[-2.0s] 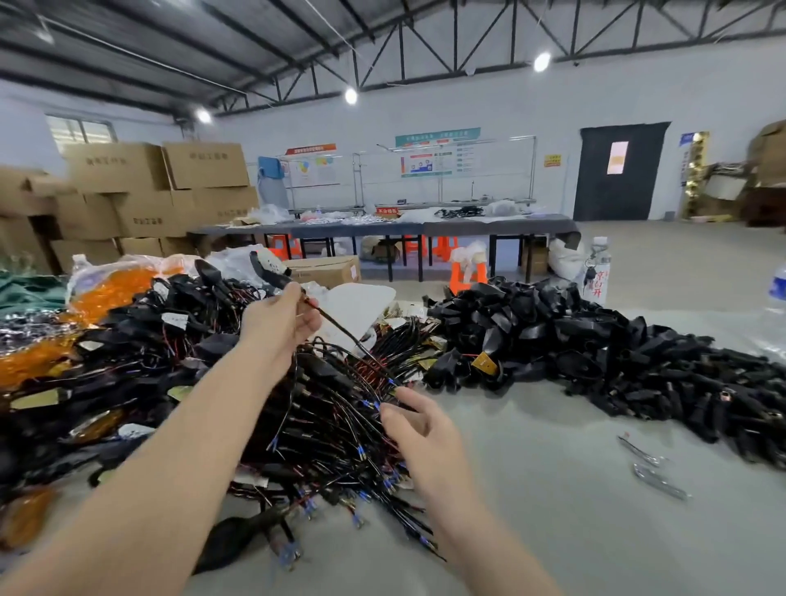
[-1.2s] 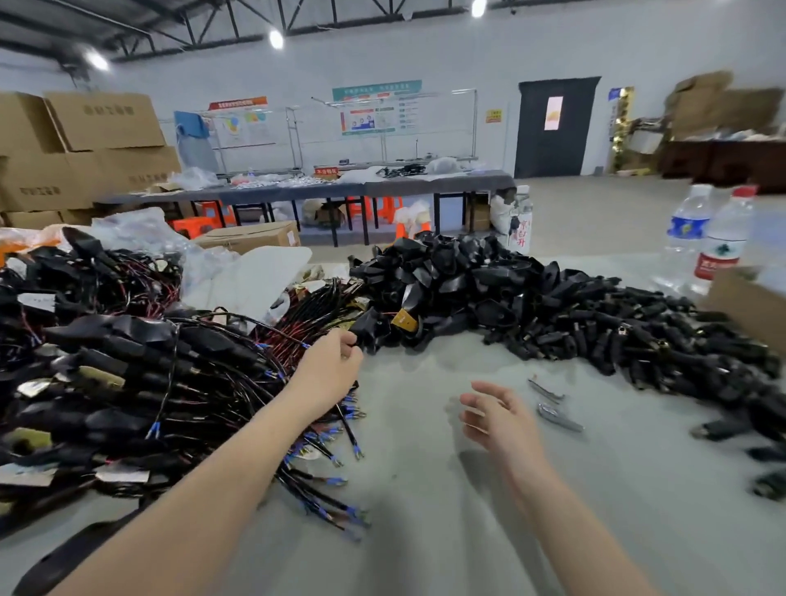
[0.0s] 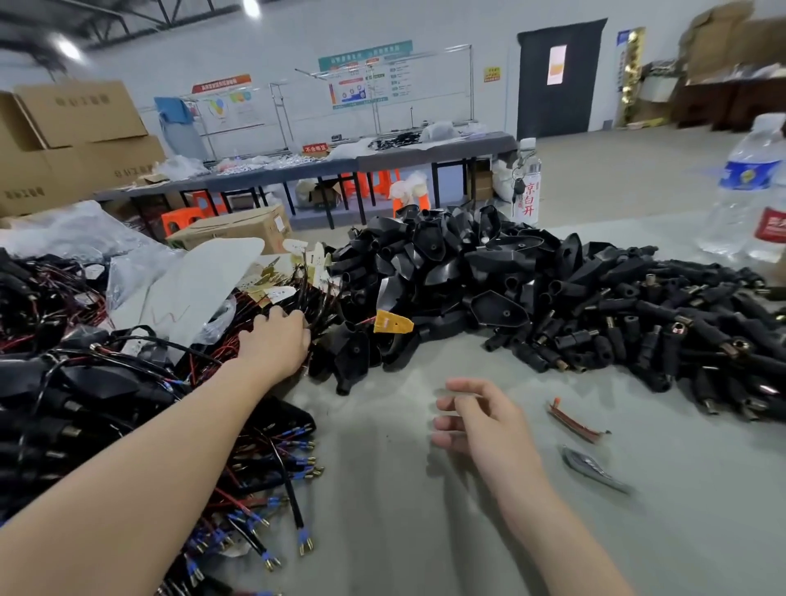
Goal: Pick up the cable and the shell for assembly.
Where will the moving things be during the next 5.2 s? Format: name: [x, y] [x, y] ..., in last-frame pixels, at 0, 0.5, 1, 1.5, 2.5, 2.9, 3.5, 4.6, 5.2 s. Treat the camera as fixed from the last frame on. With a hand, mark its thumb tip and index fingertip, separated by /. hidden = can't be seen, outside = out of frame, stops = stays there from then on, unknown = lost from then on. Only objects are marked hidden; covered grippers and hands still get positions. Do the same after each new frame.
red and black cable with yellow LED board: [386, 322] [361, 325] [325, 254] [285, 360] [315, 470] [310, 485] [303, 509] [309, 547] [308, 529]
black plastic lamp shell: [322, 359] [322, 359] [322, 359] [322, 359] [322, 359] [303, 389] [311, 355] [507, 427] [495, 441]
left hand: [305, 326]/[298, 325] [314, 333]/[351, 325] [344, 222]/[355, 212] [301, 350]/[303, 344] [404, 454]/[401, 451] unknown
right hand: [460, 403]/[443, 386] [462, 404]/[444, 389] [458, 405]/[442, 389] [433, 409]/[437, 365] [419, 395]/[393, 378] [304, 405]/[330, 390] [333, 368]/[343, 361] [560, 460]/[561, 437] [550, 471]/[549, 444]

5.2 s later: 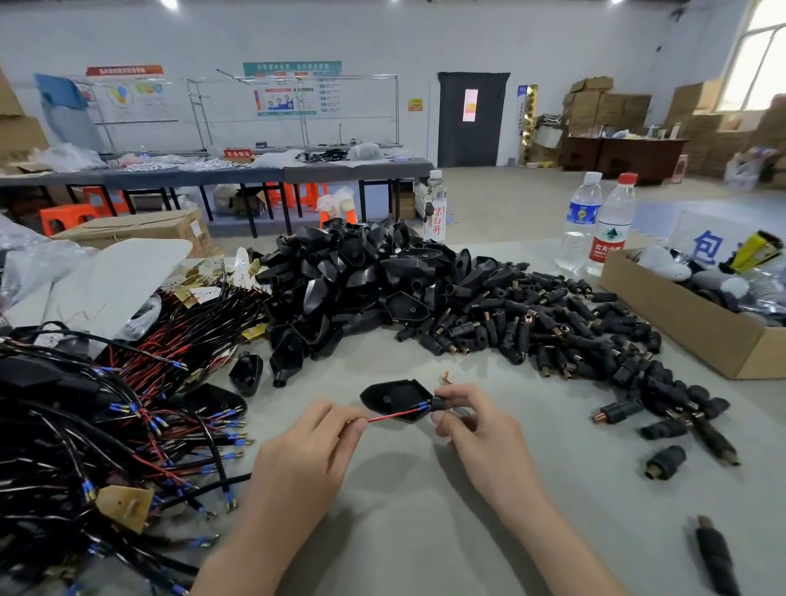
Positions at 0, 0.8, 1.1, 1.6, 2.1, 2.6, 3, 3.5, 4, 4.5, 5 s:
red and black cable with yellow LED board: [243, 478] [247, 490] [259, 496] [256, 501] [413, 431] [434, 417] [435, 428] [415, 438] [408, 437] [406, 438] [401, 440]
black plastic lamp shell: [397, 398] [386, 441] [386, 440] [376, 444] [382, 443] [373, 434] [354, 432] [354, 434] [363, 435] [371, 436] [356, 433]
left hand: [358, 422]/[358, 425] [364, 426]/[369, 432] [375, 429]/[383, 420] [393, 452]/[386, 416] [390, 456]/[382, 426] [374, 478]/[370, 428] [369, 448]/[393, 383] [317, 423]/[311, 408] [335, 417]/[320, 406] [364, 426]/[347, 416] [355, 423]/[349, 407]
right hand: [435, 416]/[432, 393] [421, 417]/[417, 399] [419, 412]/[411, 409] [427, 404]/[421, 407] [473, 399]/[465, 406] [534, 378]/[525, 381] [535, 383]/[566, 348] [402, 436]/[387, 418] [399, 441]/[387, 428] [400, 442]/[383, 429] [404, 436]/[387, 428]

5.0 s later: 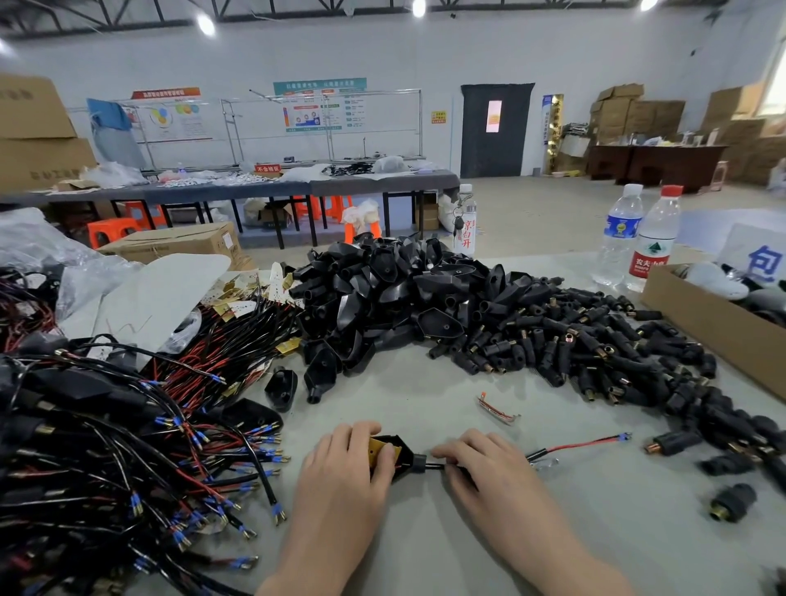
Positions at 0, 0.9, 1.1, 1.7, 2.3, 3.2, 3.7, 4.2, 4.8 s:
red and black cable with yellow LED board: [440, 466] [461, 469] [466, 471] [451, 486] [407, 471] [404, 480] [390, 468] [394, 470] [396, 472]
black plastic lamp shell: [393, 456] [322, 449] [322, 448] [315, 449] [305, 452] stops
black rubber stem with threaded tip: [674, 441] [674, 441] [674, 441] [674, 441] [666, 431] [524, 422] [535, 419] [533, 424] [524, 420]
left hand: [393, 446]/[386, 429] [440, 466]/[439, 444] [461, 479]/[461, 475] [478, 484]/[477, 488] [425, 448]/[418, 474] [440, 450]/[414, 470] [416, 434]/[404, 468] [419, 437]/[404, 470] [421, 438]/[405, 471]
right hand: [442, 461]/[424, 452] [489, 446]/[498, 456] [497, 467]/[508, 458] [467, 428]/[496, 471] [629, 445]/[631, 427] [523, 419]/[519, 379] [529, 404]/[521, 392] [522, 409]/[517, 397] [510, 403]/[519, 382]

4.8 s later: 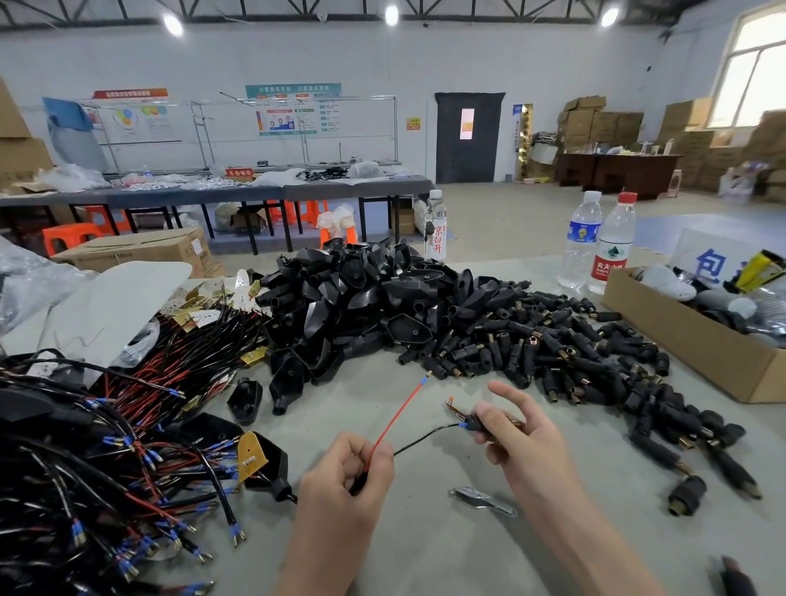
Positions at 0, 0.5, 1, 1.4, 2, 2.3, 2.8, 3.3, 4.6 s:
red and black cable with yellow LED board: [359, 483] [365, 483] [363, 482] [361, 475] [375, 463] [383, 467] [338, 459] [351, 448] [364, 473]
black plastic lamp shell: [265, 465] [266, 464] [265, 465] [264, 462] [258, 459] [260, 455] [255, 465] [250, 469] [264, 460]
black rubber stem with threaded tip: [485, 424] [452, 437] [424, 439] [419, 445] [441, 430] [450, 428] [443, 434] [443, 431] [434, 439]
left hand: [384, 447]/[368, 481] [395, 450]/[379, 483] [390, 452]/[377, 472] [371, 437]/[384, 408] [325, 414]/[358, 421] [324, 417]/[348, 420] [396, 452]/[418, 455] [400, 462]/[415, 451] [398, 457]/[399, 461]
right hand: [474, 407]/[482, 386] [473, 403]/[457, 391] [452, 418]/[415, 416] [444, 423]/[414, 428] [463, 414]/[434, 413] [473, 416]/[443, 412] [469, 411]/[437, 411] [472, 410]/[442, 408] [462, 417]/[433, 421]

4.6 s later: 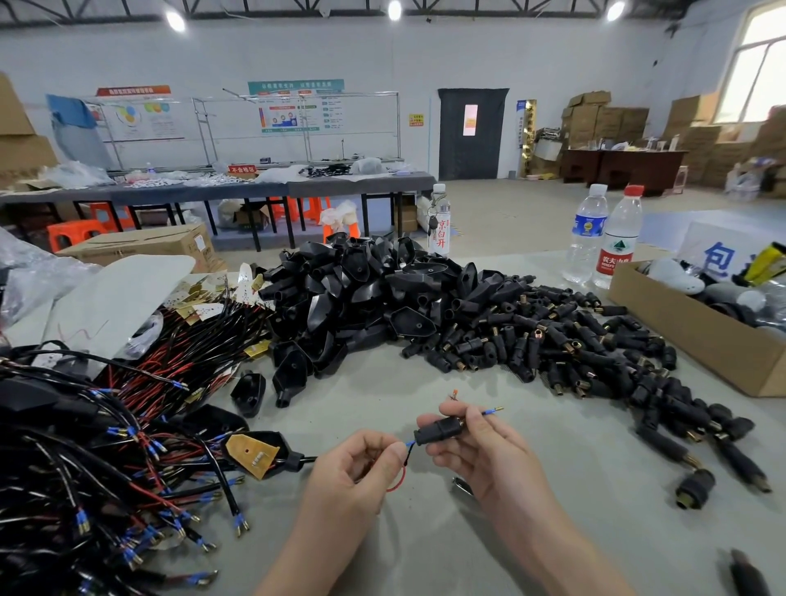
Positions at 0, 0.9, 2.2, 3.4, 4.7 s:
red and black cable with yellow LED board: [368, 465] [369, 471] [371, 444] [362, 446] [352, 444]
black rubber stem with threaded tip: [440, 430] [430, 441] [418, 439] [409, 434] [405, 429]
left hand: [402, 448]/[404, 453] [402, 456]/[404, 463] [373, 438]/[373, 454] [373, 438]/[371, 449] [375, 433]/[378, 435]
right hand: [467, 409]/[438, 413] [450, 421]/[425, 424] [435, 434]/[412, 430] [429, 430]/[411, 428] [433, 429]/[413, 420]

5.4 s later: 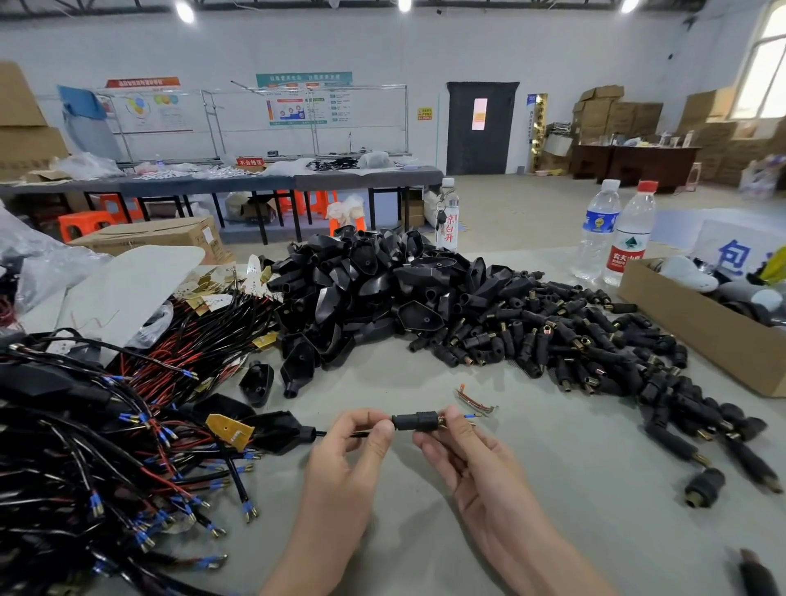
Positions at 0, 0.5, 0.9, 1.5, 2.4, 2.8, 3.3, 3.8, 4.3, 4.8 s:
red and black cable with yellow LED board: [362, 434] [381, 447] [387, 447] [397, 434] [394, 439] [407, 436] [411, 435] [409, 436] [445, 428] [448, 429]
black plastic lamp shell: [275, 431] [276, 433] [278, 434] [288, 433] [311, 433] stops
black rubber stem with threaded tip: [416, 421] [432, 425] [429, 428] [436, 423] [439, 424] [444, 421] [449, 420] [445, 424] [417, 443] [415, 444]
left hand: [391, 425]/[393, 423] [419, 447]/[417, 421] [410, 443]/[413, 446] [417, 443]/[422, 433] [405, 441]/[411, 424] [393, 445]/[399, 444] [390, 442]/[400, 442] [387, 439]/[397, 441] [418, 454]/[417, 437] [410, 451]/[404, 448]
right hand: [448, 412]/[425, 420] [465, 403]/[443, 407] [482, 396]/[460, 406] [478, 402]/[461, 408] [467, 413]/[461, 400] [475, 409]/[466, 395] [476, 407]/[473, 394] [466, 409]/[468, 388] [451, 420]/[440, 414] [461, 412]/[454, 415]

